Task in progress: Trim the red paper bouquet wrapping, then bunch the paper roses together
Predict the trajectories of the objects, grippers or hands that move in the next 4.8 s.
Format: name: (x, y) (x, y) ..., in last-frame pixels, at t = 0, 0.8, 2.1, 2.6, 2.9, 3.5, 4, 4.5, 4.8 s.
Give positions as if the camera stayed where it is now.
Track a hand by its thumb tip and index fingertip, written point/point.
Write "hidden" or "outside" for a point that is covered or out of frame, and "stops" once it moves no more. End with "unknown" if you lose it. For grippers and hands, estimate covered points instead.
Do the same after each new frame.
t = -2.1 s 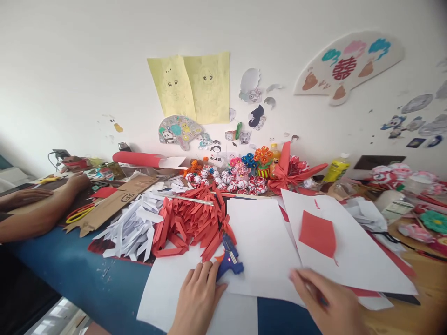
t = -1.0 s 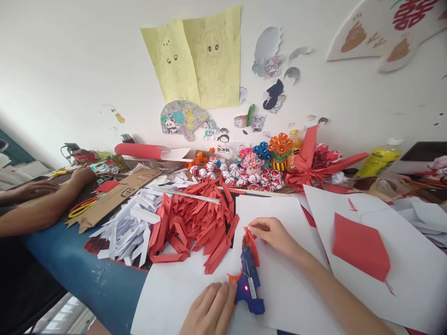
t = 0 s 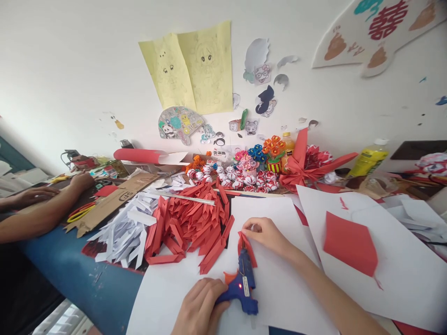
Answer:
blue hot glue gun: (242, 285) (241, 283) (242, 275) (239, 267) (238, 268) (238, 272) (240, 276) (240, 279) (244, 286)
left hand: (226, 303)/(229, 290) (224, 298)/(227, 288) (227, 289)/(227, 279) (224, 280)/(225, 267) (226, 282)/(227, 262) (229, 289)/(230, 259) (231, 290)/(232, 267) (226, 293)/(223, 286) (227, 297)/(226, 288)
right hand: (243, 231)/(243, 233) (245, 232)/(236, 231) (250, 220)/(243, 221) (253, 220)/(245, 220) (255, 219)/(247, 220) (255, 220)/(246, 219) (252, 221)/(245, 220) (246, 225)/(239, 221) (247, 230)/(239, 231)

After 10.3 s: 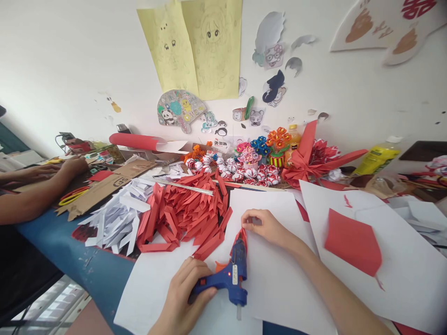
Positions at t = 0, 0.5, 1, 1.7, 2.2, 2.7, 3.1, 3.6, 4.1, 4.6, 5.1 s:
blue hot glue gun: (233, 274) (234, 277) (237, 278) (237, 275) (237, 274) (216, 263) (189, 261) (223, 273) (218, 273) (214, 272) (225, 278)
folded red paper strip: (240, 237) (239, 238) (240, 240) (240, 240) (241, 239) (235, 228) (217, 240) (237, 236) (234, 233) (228, 231) (237, 236)
left hand: (213, 288)/(214, 280) (214, 289)/(214, 281) (220, 290)/(217, 281) (218, 285)/(218, 282) (219, 284)/(218, 280) (200, 274)/(204, 272) (179, 277)/(182, 262) (204, 283)/(205, 277) (199, 285)/(202, 279) (193, 282)/(197, 276) (205, 287)/(206, 279)
right hand: (243, 225)/(244, 227) (244, 225)/(244, 227) (242, 227)/(244, 228) (243, 227)/(244, 228) (244, 227)/(243, 226) (247, 214)/(240, 211) (244, 248)/(237, 209) (245, 224)/(244, 204) (237, 253)/(236, 209) (241, 231)/(240, 206) (251, 223)/(243, 211)

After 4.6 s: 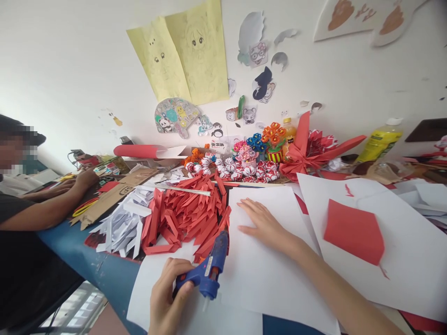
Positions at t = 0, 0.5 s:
blue hot glue gun: (211, 269) (222, 274)
folded red paper strip: (224, 229) (233, 233)
left hand: (191, 279)/(195, 274) (202, 283)/(204, 275)
right hand: (238, 229)/(237, 205) (248, 220)/(240, 208)

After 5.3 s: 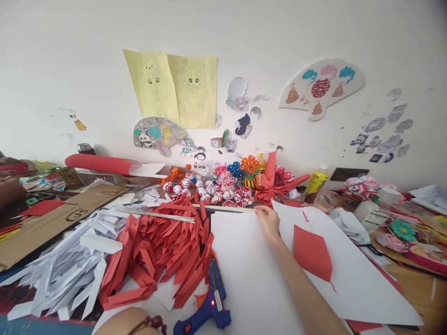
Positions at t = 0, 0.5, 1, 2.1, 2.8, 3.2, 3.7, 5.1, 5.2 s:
right hand: (259, 211)/(255, 208) (248, 214)/(243, 212) (248, 215)/(243, 213) (246, 215)/(241, 213) (247, 215)/(240, 214) (246, 214)/(240, 214) (246, 214)/(240, 214) (261, 201)/(259, 202) (266, 198)/(264, 200)

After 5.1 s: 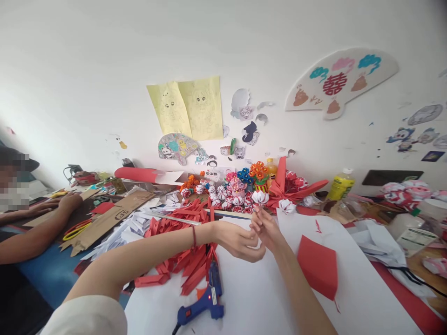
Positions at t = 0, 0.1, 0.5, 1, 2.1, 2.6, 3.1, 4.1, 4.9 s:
bunch of red-and-white paper roses: (271, 201) (277, 202) (280, 202) (271, 204) (281, 188) (274, 186) (273, 191) (255, 175) (268, 170)
left hand: (250, 251)/(254, 257) (243, 242)/(248, 249) (226, 188)/(230, 185) (226, 186)/(226, 181) (250, 204)/(249, 213) (251, 211)/(254, 205) (257, 226)/(257, 220) (225, 186)/(223, 183) (218, 169)/(217, 167)
right hand: (258, 211)/(257, 212) (263, 209)/(262, 210) (261, 206)/(256, 211) (247, 214)/(244, 218) (244, 180)/(247, 188) unknown

